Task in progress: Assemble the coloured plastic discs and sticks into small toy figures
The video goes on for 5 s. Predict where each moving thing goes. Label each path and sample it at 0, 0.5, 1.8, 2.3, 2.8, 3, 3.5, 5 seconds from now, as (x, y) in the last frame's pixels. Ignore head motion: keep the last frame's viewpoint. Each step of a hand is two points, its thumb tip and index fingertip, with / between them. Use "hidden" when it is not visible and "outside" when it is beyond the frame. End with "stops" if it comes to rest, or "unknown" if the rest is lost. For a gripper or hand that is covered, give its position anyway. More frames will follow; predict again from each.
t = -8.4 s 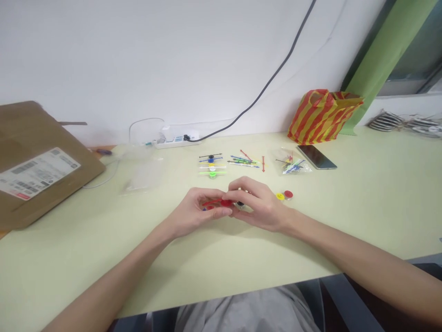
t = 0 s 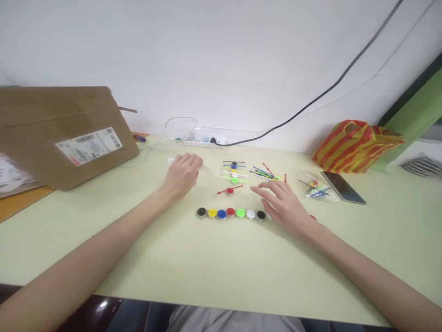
red disc-and-stick figure: (230, 191) (230, 191) (268, 187) (269, 188) (279, 187) (275, 187) (271, 192) (264, 198)
small clear plastic bag: (178, 170) (207, 169) (227, 181) (234, 179) (237, 184) (238, 185) (243, 194) (253, 209)
left hand: (193, 168)/(200, 168) (199, 169)/(205, 171) (219, 180)/(240, 176) (224, 180)/(251, 174) (225, 180)/(255, 177) (228, 182)/(257, 178) (240, 189)/(264, 181) (257, 200)/(260, 198)
right hand: (267, 201)/(252, 190) (247, 191)/(240, 187) (277, 188)/(269, 187) (278, 189)/(270, 190) (284, 187)/(278, 193) (281, 187)/(275, 191) (279, 193)/(269, 194) (279, 204)/(278, 207)

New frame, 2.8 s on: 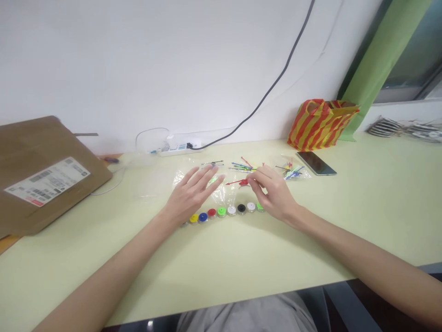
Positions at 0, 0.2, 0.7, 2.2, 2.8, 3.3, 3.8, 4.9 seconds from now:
red disc-and-stick figure: (244, 183) (241, 183) (235, 190) (225, 198) (227, 201) hidden hidden hidden
small clear plastic bag: (211, 187) (211, 189) (215, 196) (223, 209) (224, 209) (225, 209) (219, 198) (192, 183)
left hand: (199, 186)/(226, 177) (202, 187)/(228, 177) (214, 191)/(233, 179) (226, 199)/(228, 197) (229, 203)/(232, 199) (225, 204)/(228, 205) (225, 197)/(225, 188) (190, 184)/(200, 173)
right hand: (252, 180)/(249, 187) (250, 181)/(246, 186) (247, 187)/(238, 190) (244, 199)/(241, 203) (244, 205)/(239, 209) (234, 214)/(229, 207) (234, 184)/(229, 191) (224, 184)/(223, 185)

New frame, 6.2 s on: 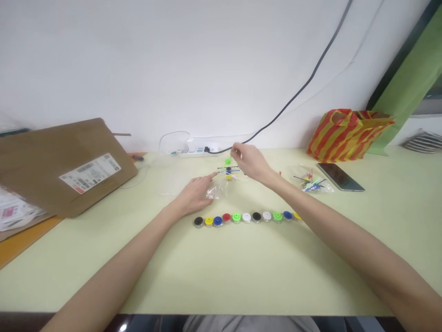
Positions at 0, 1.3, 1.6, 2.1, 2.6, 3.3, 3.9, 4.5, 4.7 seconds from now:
small clear plastic bag: (213, 191) (206, 182) (205, 178) (205, 181) (197, 182) (203, 180) (198, 179) (200, 182) (200, 183)
green disc-and-stick figure: (228, 161) (211, 179) (207, 169) (205, 179) (194, 180) (201, 179) (197, 179) (196, 183) (197, 184)
white disc-and-stick figure: hidden hidden hidden hidden hidden (215, 148) (228, 155) (238, 159) (234, 143)
left hand: (210, 198)/(218, 174) (206, 186)/(211, 168) (208, 180)/(209, 167) (214, 182)/(217, 176) (210, 175)/(209, 173) (214, 177)/(212, 175) (204, 179)/(201, 174) (208, 181)/(207, 174) (209, 182)/(209, 173)
right hand: (235, 154)/(232, 158) (221, 176)/(216, 179) (220, 166)/(215, 168) (213, 177)/(210, 180) (202, 188)/(195, 180) (220, 150)/(213, 150) (243, 178)/(240, 178) (248, 157)/(245, 163) (248, 135)/(240, 142)

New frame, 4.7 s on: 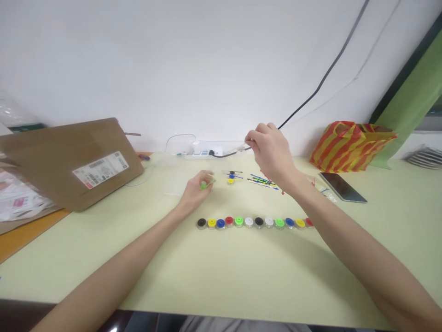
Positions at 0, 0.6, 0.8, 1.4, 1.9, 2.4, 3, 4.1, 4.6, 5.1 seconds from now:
red disc-and-stick figure: hidden hidden hidden hidden hidden (215, 188) (216, 188) hidden (223, 195) (221, 194)
small clear plastic bag: (205, 184) (214, 186) (216, 186) (217, 187) (216, 189) (207, 183) (208, 183) (217, 186) (219, 190) (216, 189)
green disc-and-stick figure: (204, 185) (212, 189) (213, 190) (214, 191) (213, 192) (210, 189) (206, 185) (214, 190) (216, 194) (212, 193)
white disc-and-stick figure: (241, 148) (220, 174) (222, 175) (219, 182) (217, 186) (204, 180) (205, 181) hidden hidden hidden
left hand: (214, 185)/(214, 176) (223, 189)/(222, 175) (225, 189)/(223, 175) (227, 191)/(222, 184) (226, 192)/(223, 186) (217, 176)/(214, 171) (219, 183)/(215, 170) (229, 192)/(226, 177) (222, 180)/(229, 177) (213, 173)/(221, 169)
right hand: (255, 141)/(247, 147) (231, 168)/(229, 173) (231, 169)/(231, 172) (228, 176)/(228, 177) (223, 182)/(226, 188) (238, 178)/(228, 171) (238, 187)/(236, 188) (230, 165)/(229, 170) (239, 167)/(235, 173) (230, 172)/(233, 178)

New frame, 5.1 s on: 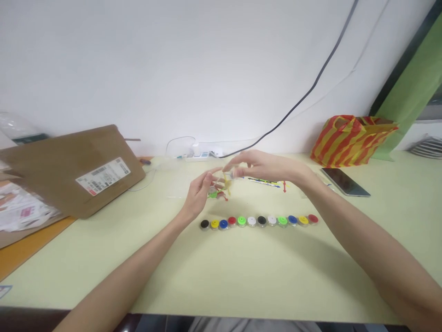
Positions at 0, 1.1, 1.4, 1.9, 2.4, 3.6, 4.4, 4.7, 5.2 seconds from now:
red disc-and-stick figure: (222, 195) (229, 183) hidden hidden hidden hidden hidden hidden (233, 191)
green disc-and-stick figure: (213, 195) (219, 185) (217, 180) (218, 179) hidden hidden hidden hidden hidden
yellow disc-and-stick figure: (225, 184) (218, 178) (215, 179) (216, 180) (218, 181) (219, 188) (223, 191) (224, 187) (220, 180)
blue disc-and-stick figure: (232, 177) (232, 177) (232, 177) (232, 177) (232, 178) (223, 158) (236, 181) (231, 190) (227, 186)
left hand: (213, 174)/(221, 169) (229, 189)/(227, 185) (225, 186)/(222, 175) (225, 187)/(223, 175) (227, 187)/(228, 179) (230, 194)/(226, 190) (235, 197)/(232, 191) (235, 195)/(233, 188) (230, 188)/(229, 183)
right hand: (230, 173)/(233, 178) (250, 147)/(245, 142) (248, 174)/(245, 177) (246, 178)/(240, 175) (241, 183)/(239, 186) (242, 143)/(235, 149) (249, 164)/(244, 177) (246, 170)/(243, 181) (230, 169)/(223, 167)

